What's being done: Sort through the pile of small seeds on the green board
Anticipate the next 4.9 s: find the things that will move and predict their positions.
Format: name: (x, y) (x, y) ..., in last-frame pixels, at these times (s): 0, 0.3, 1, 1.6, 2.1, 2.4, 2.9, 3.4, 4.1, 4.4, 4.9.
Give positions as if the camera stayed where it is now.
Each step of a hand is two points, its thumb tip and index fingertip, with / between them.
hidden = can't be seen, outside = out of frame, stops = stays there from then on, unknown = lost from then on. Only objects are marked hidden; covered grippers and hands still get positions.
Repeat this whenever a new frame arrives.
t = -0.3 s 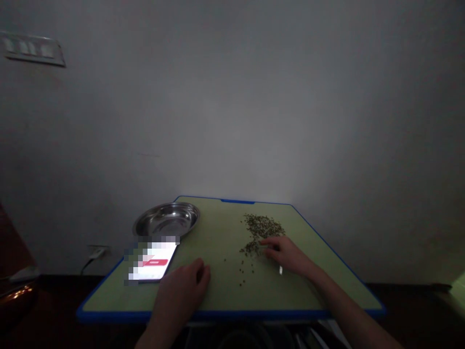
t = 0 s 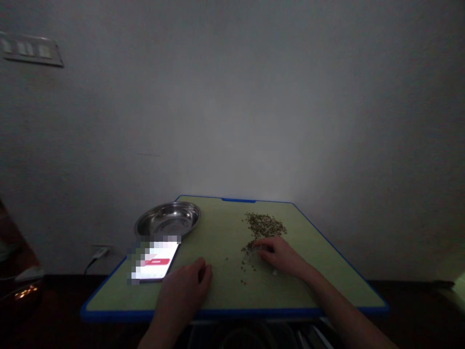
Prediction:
clear plastic protractor: (262, 262) (258, 263) (255, 257) (244, 252) (235, 264) (241, 283) (248, 295) (258, 283) (263, 295) (281, 274) (293, 258)
left hand: (207, 266)/(202, 279) (207, 266)/(203, 279) (208, 267)/(202, 280) (207, 267)/(202, 280) (207, 267)/(203, 281) (207, 266)/(202, 281) (208, 266)/(203, 281) (208, 267)/(203, 281) (209, 266)/(206, 274) (212, 268)/(210, 259) (211, 268)/(208, 255)
right hand: (261, 253)/(251, 249) (259, 255)/(250, 252) (262, 250)/(254, 249) (249, 245)/(244, 245) (233, 253)/(226, 253) (240, 271)/(233, 271) (245, 284)/(238, 284) (257, 270)/(250, 271) (260, 280)/(254, 281) (284, 261)/(282, 263) (300, 249)/(299, 252)

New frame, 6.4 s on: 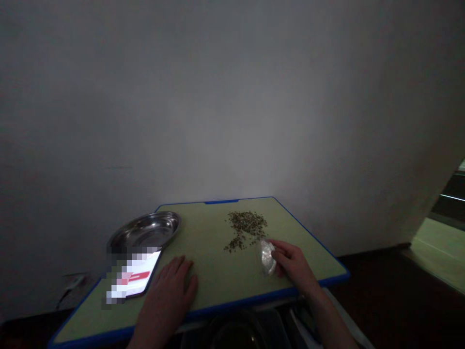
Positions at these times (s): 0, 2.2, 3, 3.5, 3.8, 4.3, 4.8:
clear plastic protractor: (267, 257) (317, 269) (281, 240) (275, 249) (275, 252) (268, 257) (261, 258)
right hand: (270, 251)/(263, 243) (292, 232)/(285, 225) (274, 234)/(271, 233) (270, 241)/(269, 241) (269, 244)/(269, 242) (265, 250)/(264, 247) (262, 254)/(260, 249)

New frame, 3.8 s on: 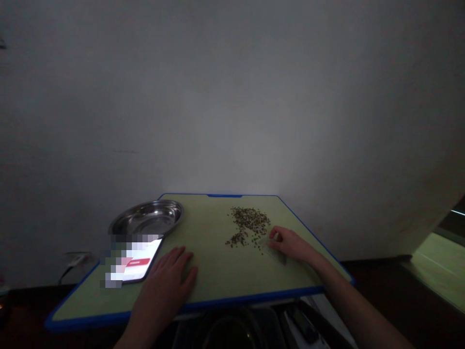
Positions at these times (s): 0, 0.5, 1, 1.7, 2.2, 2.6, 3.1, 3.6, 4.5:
clear plastic protractor: (276, 251) (269, 256) (261, 255) (249, 242) (242, 243) (239, 246) (238, 260) (242, 274) (235, 290)
right hand: (271, 243)/(271, 240) (266, 248)/(265, 245) (263, 251)/(261, 247) (251, 241)/(248, 236) (245, 240)/(242, 234) (242, 241)/(238, 235) (237, 256)/(233, 249) (241, 267)/(236, 262) (236, 285)/(230, 276)

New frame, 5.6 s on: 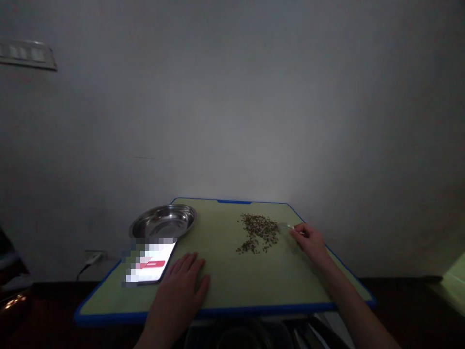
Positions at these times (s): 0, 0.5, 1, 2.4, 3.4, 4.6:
clear plastic protractor: (286, 230) (295, 232) (301, 231) (299, 234) (300, 227) (293, 234)
right hand: (289, 230)/(297, 236) (299, 228)/(303, 235) (304, 228)/(303, 231) (302, 227)/(303, 232) (303, 229)/(301, 231) (304, 227)/(307, 229)

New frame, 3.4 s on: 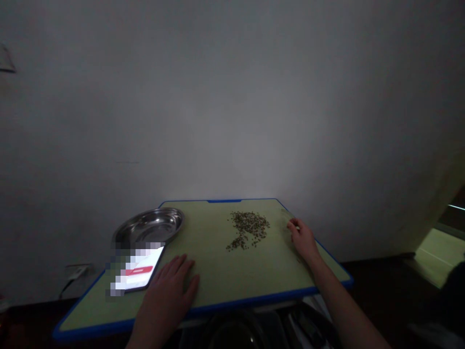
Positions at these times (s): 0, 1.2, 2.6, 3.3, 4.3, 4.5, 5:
clear plastic protractor: (286, 221) (279, 228) (262, 232) (232, 246) (253, 211) (246, 216) (243, 234)
right hand: (289, 222)/(287, 224) (289, 220)/(293, 222) (263, 230)/(262, 225) (234, 243)/(233, 240) (256, 210)/(253, 211) (249, 215)/(246, 216) (249, 239)/(243, 241)

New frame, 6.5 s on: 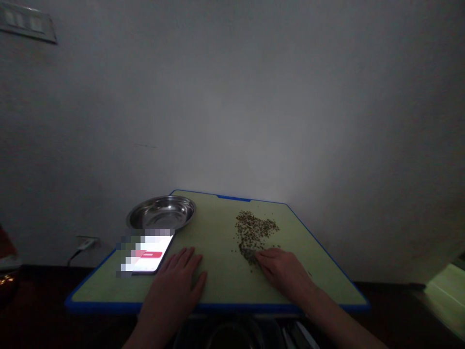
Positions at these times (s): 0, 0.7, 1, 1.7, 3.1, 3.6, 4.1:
clear plastic protractor: (252, 255) (255, 260) (264, 260) (266, 264) (251, 230) (287, 221) (306, 243)
right hand: (263, 262)/(255, 262) (269, 273)/(258, 267) (283, 263)/(270, 258) (270, 258)/(265, 261) (255, 225)/(254, 229) (292, 218)/(289, 219) (316, 244)/(310, 240)

